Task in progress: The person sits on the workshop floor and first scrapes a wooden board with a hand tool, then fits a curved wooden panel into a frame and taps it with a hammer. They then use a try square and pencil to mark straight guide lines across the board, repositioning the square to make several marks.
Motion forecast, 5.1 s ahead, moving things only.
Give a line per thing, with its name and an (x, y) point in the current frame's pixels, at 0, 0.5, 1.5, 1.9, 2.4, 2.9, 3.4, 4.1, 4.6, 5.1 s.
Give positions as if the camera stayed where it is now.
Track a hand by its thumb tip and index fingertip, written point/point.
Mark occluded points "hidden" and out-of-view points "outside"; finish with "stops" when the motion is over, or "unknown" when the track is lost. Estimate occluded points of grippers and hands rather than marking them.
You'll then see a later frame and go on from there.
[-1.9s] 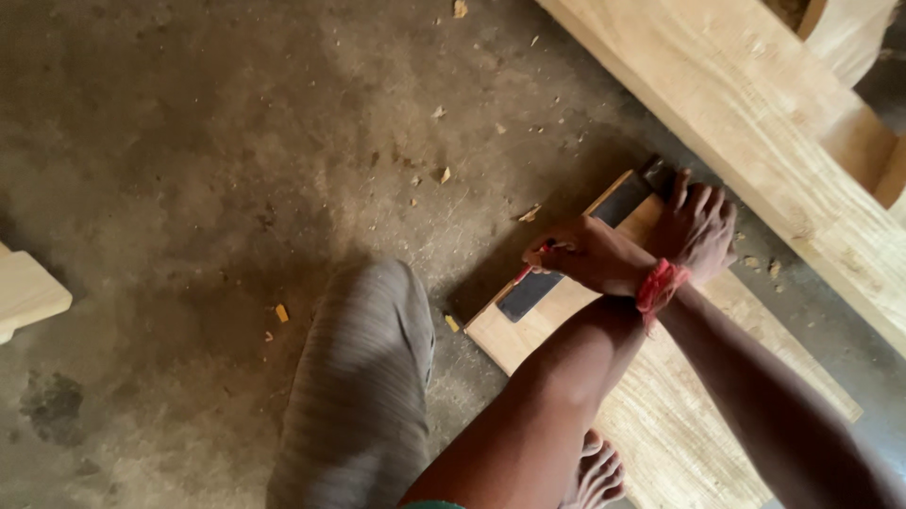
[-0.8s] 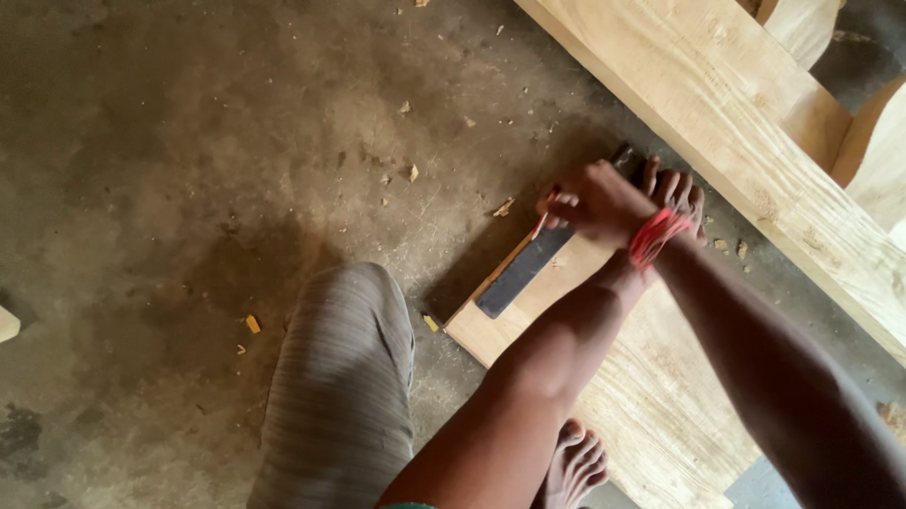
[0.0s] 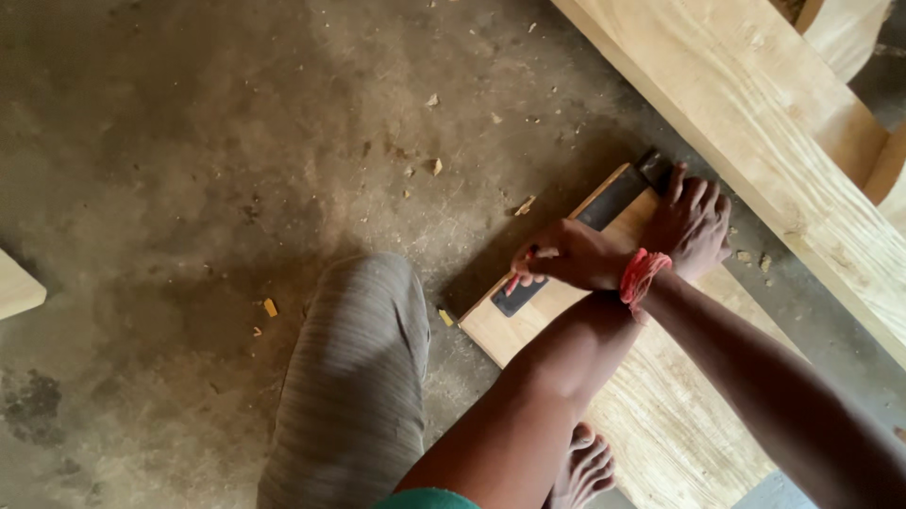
large black try square: (595, 215) (568, 240) (571, 224) (644, 336) (471, 402) (508, 296) (509, 285) (522, 283) stops
red pencil: (520, 274) (540, 244) hidden hidden hidden hidden (579, 255) (594, 254) (596, 253) (604, 251)
left hand: (722, 243)/(712, 202) (725, 251)/(712, 206) (715, 232)/(705, 194) (839, 493)/(809, 447) outside (491, 423)/(488, 423) (482, 339)/(442, 310) (479, 325)/(476, 336) (479, 322)/(473, 337) (482, 324)/(480, 335)
right hand: (521, 261)/(514, 265) (543, 230)/(540, 235) (759, 372)/(725, 368) (644, 395)/(616, 388) (544, 386)/(533, 364) (569, 262)/(575, 229) (554, 270)/(578, 234) (554, 268)/(591, 215) (556, 264)/(594, 213) (562, 265)/(599, 212)

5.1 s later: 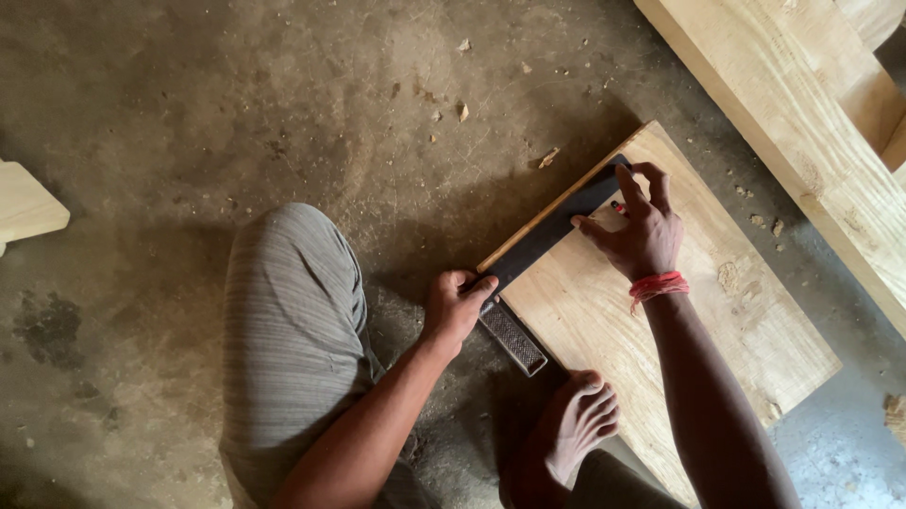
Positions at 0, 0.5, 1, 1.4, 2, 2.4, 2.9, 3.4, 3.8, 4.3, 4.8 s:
large black try square: (538, 239) (538, 240) (539, 239) (537, 239) (540, 237) (538, 238) (537, 236) (539, 235) (543, 229) (567, 208) (570, 209)
red pencil: (620, 208) (620, 207) (617, 207) (618, 206) (619, 205) (618, 204) (617, 205) (615, 204) (566, 227) (503, 258) (497, 250)
left hand: (494, 279)/(492, 290) (493, 276)/(490, 288) (495, 275)/(490, 289) (494, 275)/(492, 288) (494, 274)/(489, 287) (494, 274)/(493, 284) (496, 270)/(475, 260) (582, 310)/(549, 245) (585, 321)/(548, 243) (582, 322)/(551, 258) (584, 320)/(551, 260)
right hand: (577, 222)/(618, 169) (575, 222)/(617, 168) (576, 221)/(617, 168) (577, 219)/(617, 166) (575, 220)/(619, 165) (575, 219)/(620, 165) (575, 218)/(618, 164) (574, 217)/(617, 165) (605, 192)/(617, 169) (491, 221)/(477, 237) (490, 247)/(491, 244)

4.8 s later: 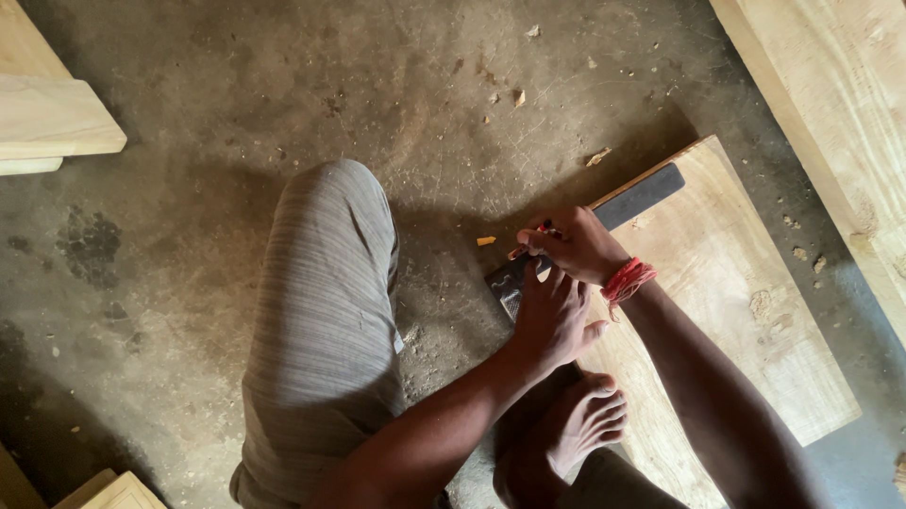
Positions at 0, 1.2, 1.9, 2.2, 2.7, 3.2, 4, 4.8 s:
large black try square: (609, 213) (607, 213) (588, 227) (578, 234) (798, 436) (769, 508) (766, 488) (766, 495)
left hand: (603, 326)/(581, 261) (599, 323)/(586, 260) (593, 315)/(573, 243) (528, 281)/(504, 264) (632, 424)/(621, 392) (520, 210)/(483, 146) (565, 267)/(581, 208) (557, 369)/(546, 363)
right hand: (523, 237)/(524, 235) (522, 236)/(522, 241) (732, 257)/(694, 269) (626, 338)/(609, 335) (721, 433)/(701, 421) (700, 487)/(699, 502) (699, 466)/(690, 487) outside

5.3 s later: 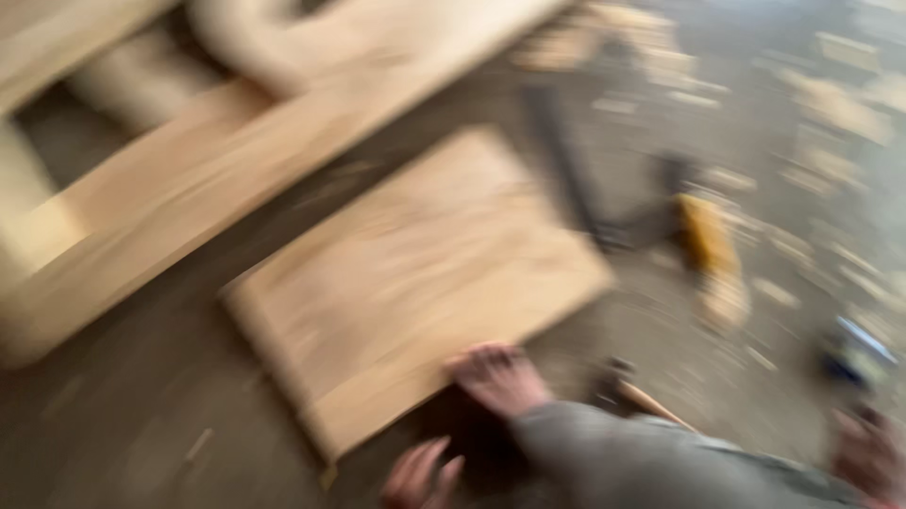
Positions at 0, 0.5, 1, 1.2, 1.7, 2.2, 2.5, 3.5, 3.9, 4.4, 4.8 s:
small steel try square: (597, 365) (391, 297) (334, 271) (345, 262) (334, 246) (340, 252) (344, 262) (355, 251) stops
left hand: (457, 423)/(443, 408) (399, 346)/(345, 322) (340, 299)/(291, 283) (346, 301)/(300, 283) (349, 296)/(292, 282) (349, 301)/(292, 288) (349, 312)/(298, 299) (356, 318)/(303, 303) stops
right hand: (544, 385)/(535, 355) (408, 301)/(417, 288) (371, 282)/(360, 249) (382, 258)/(372, 242) (367, 234)/(354, 218) (380, 239)/(366, 223) (385, 250)/(368, 234) (286, 287)/(285, 285) (293, 290)/(291, 289) (287, 293)/(286, 292) (283, 294)/(283, 291)

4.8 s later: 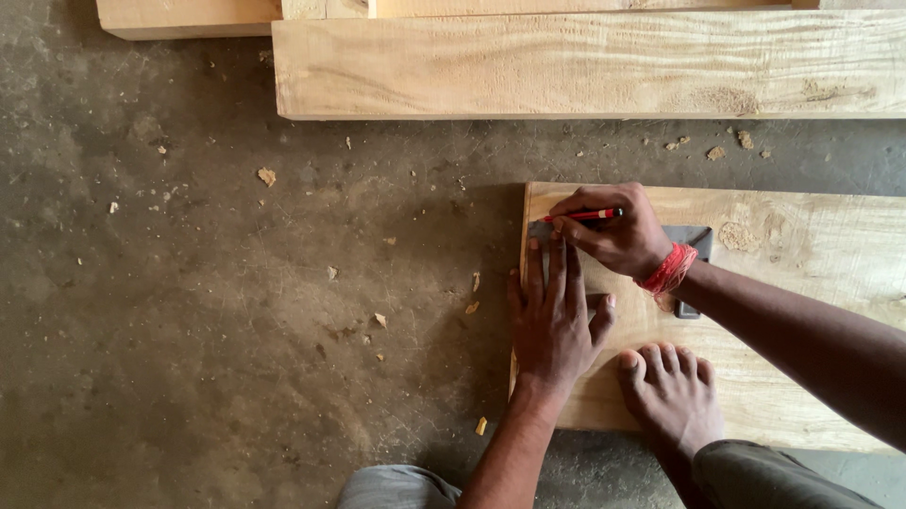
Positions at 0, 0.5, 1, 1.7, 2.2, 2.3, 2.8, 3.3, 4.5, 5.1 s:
red pencil: (583, 215) (583, 215) (585, 214) (627, 196) (671, 207) (659, 212) (660, 246) (668, 299) (645, 347) (643, 347)
small steel try square: (679, 235) (679, 235) (680, 235) (606, 234) (621, 226) (617, 229) (622, 264) (630, 312) (613, 361) (612, 361)
left hand: (610, 296)/(567, 242) (610, 296)/(566, 241) (610, 297)/(568, 241) (610, 295)/(567, 241) (576, 340)/(531, 289) (543, 363)/(501, 323) (532, 352)/(507, 336) (534, 373)/(510, 369) (524, 342)/(517, 345) (523, 344)/(517, 348)
right hand: (559, 221)/(555, 214) (560, 220)/(556, 215) (562, 218)/(557, 215) (601, 192)/(582, 186) (656, 255)/(653, 220) (654, 248)/(648, 219) (654, 280)/(645, 266) (657, 331)/(657, 307) (634, 377)/(632, 356) (635, 377)/(632, 355)

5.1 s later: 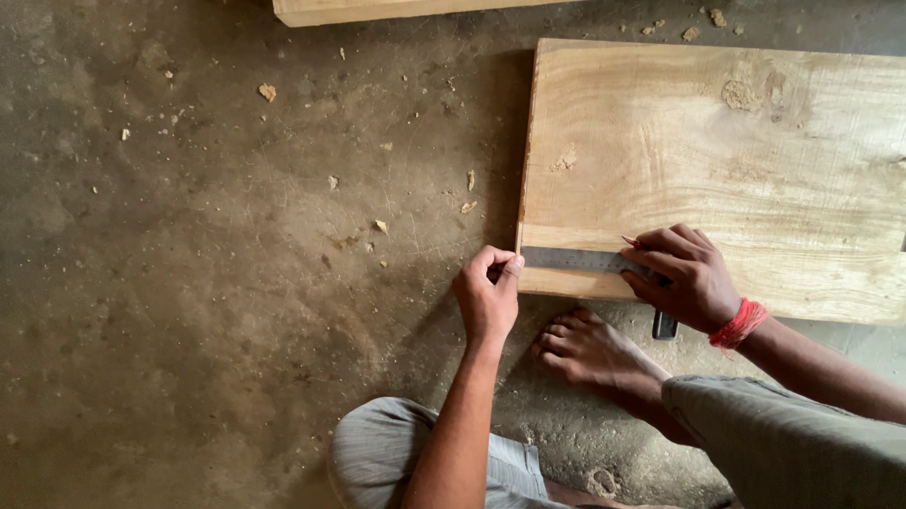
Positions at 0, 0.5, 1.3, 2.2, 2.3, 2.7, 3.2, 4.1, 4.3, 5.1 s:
red pencil: (636, 245) (661, 237) (582, 245) (574, 247) (574, 247) (574, 246) (574, 249) (591, 84) stops
small steel try square: (606, 262) (620, 262) (660, 264) (660, 266) (660, 265) (660, 264) (660, 264) (626, 268) stops
right hand: (630, 277)/(625, 253) (651, 278)/(631, 208) (560, 245)/(550, 239) (550, 255)/(545, 246) (549, 255)/(545, 246) (550, 254)/(546, 245) (551, 255)/(546, 248) (564, 88)/(562, 83) stops

